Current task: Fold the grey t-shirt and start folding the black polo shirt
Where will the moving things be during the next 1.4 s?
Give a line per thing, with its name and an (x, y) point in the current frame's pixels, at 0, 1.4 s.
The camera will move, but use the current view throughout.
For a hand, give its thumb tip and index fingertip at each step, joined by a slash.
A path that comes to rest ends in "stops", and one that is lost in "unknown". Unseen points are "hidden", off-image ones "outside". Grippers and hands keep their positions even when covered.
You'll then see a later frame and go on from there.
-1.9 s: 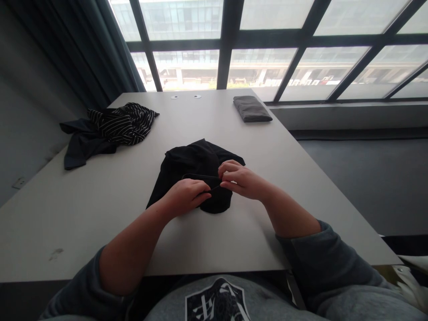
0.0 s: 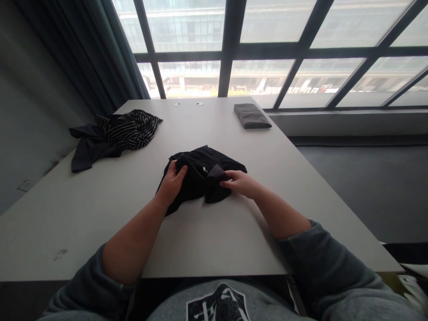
left hand: (188, 168)/(185, 163) (177, 173)/(178, 172)
right hand: (219, 183)/(217, 181) (235, 173)/(237, 167)

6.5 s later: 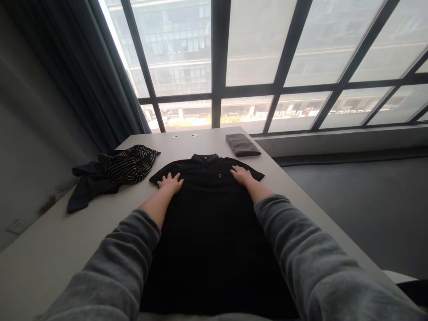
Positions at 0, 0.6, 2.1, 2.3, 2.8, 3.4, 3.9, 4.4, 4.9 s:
left hand: (184, 179)/(178, 174) (165, 181)/(158, 178) (179, 251)/(184, 232) (179, 255)/(184, 235) unknown
right hand: (231, 171)/(232, 167) (239, 171)/(237, 167) (242, 223)/(236, 209) (247, 232)/(241, 215) (255, 242)/(247, 223) (248, 236)/(240, 216) (235, 205)/(229, 194) (231, 210)/(224, 199) (230, 212)/(224, 199)

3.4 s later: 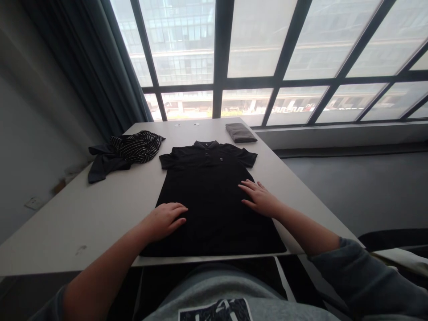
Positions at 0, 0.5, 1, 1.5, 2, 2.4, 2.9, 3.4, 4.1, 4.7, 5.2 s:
left hand: (185, 221)/(189, 212) (226, 214)/(229, 198) (217, 238)/(226, 233) (215, 171)/(211, 164) (203, 158)/(200, 155) (189, 155)/(183, 152) (195, 157)/(191, 152) (189, 153)/(184, 150) (189, 158)/(185, 153) (192, 171)/(190, 164) (196, 172)/(190, 164)
right hand: (241, 201)/(236, 187) (232, 181)/(227, 173) (228, 184)/(223, 176) stops

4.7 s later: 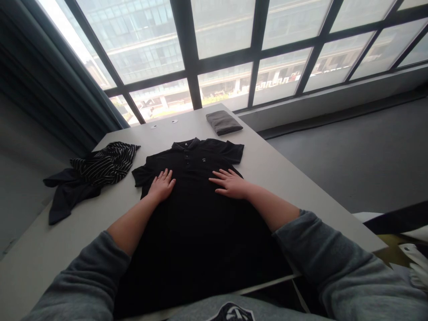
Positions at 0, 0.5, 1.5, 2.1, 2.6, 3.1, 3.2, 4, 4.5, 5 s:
left hand: (175, 180)/(172, 171) (178, 181)/(171, 172) (158, 191)/(153, 183) (191, 199)/(189, 186) (159, 208)/(155, 196) (171, 234)/(179, 212) (170, 238)/(179, 213) (166, 215)/(173, 202) (169, 249)/(176, 226) (165, 251)/(173, 229)
right hand: (215, 191)/(209, 179) (215, 191)/(209, 179) (215, 191)/(210, 179) (215, 191)/(212, 174) (216, 191)/(213, 176) (194, 196)/(189, 180) (188, 192)/(186, 176) (173, 308)/(153, 277) (195, 232)/(191, 209) (229, 198)/(237, 182)

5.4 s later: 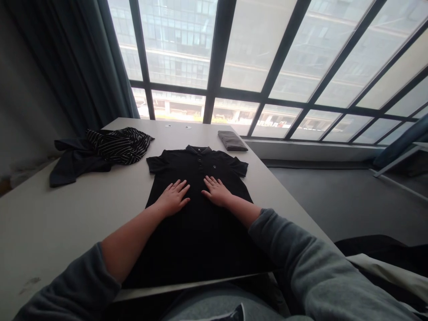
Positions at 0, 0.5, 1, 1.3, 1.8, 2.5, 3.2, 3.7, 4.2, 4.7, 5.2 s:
left hand: (190, 198)/(190, 185) (189, 201)/(190, 189) (190, 202)/(191, 190) (190, 202)/(191, 190) (191, 203)/(192, 190) (187, 197)/(184, 185) (190, 204)/(192, 192) (151, 165)/(149, 161) (153, 164)/(146, 159) (152, 161)/(146, 153) (171, 163)/(177, 153)
right hand: (201, 191)/(203, 180) (223, 175)/(228, 168) (209, 164)/(211, 157) (214, 157)/(219, 153) (212, 154)/(217, 151) stops

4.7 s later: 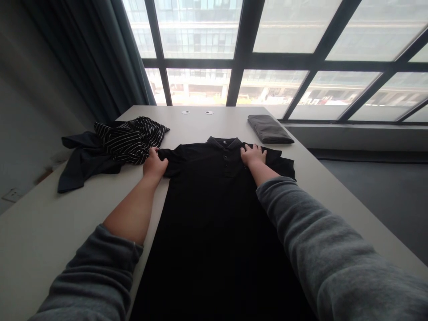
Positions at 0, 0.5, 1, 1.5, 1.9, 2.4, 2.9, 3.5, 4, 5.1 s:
black polo shirt: (220, 208) (221, 209) (222, 210) (223, 210) (223, 210) (223, 210) (215, 212) (214, 213) stops
left hand: (166, 160)/(158, 150) (187, 164)/(195, 151) (192, 170)/(193, 162) (199, 171)/(193, 161) (201, 173)/(198, 161) (182, 181)/(182, 170) (171, 176)/(174, 176) (188, 177)/(186, 167) (191, 185)/(182, 173) (188, 174)/(185, 164)
right hand: (242, 148)/(246, 145) (242, 147)/(246, 145) (242, 147)/(247, 145) (242, 148)/(247, 145) (243, 148)/(246, 145) (243, 146)/(244, 143) (185, 155)/(186, 148) (184, 153)/(186, 145) (183, 152)/(186, 144) (185, 149)/(186, 143)

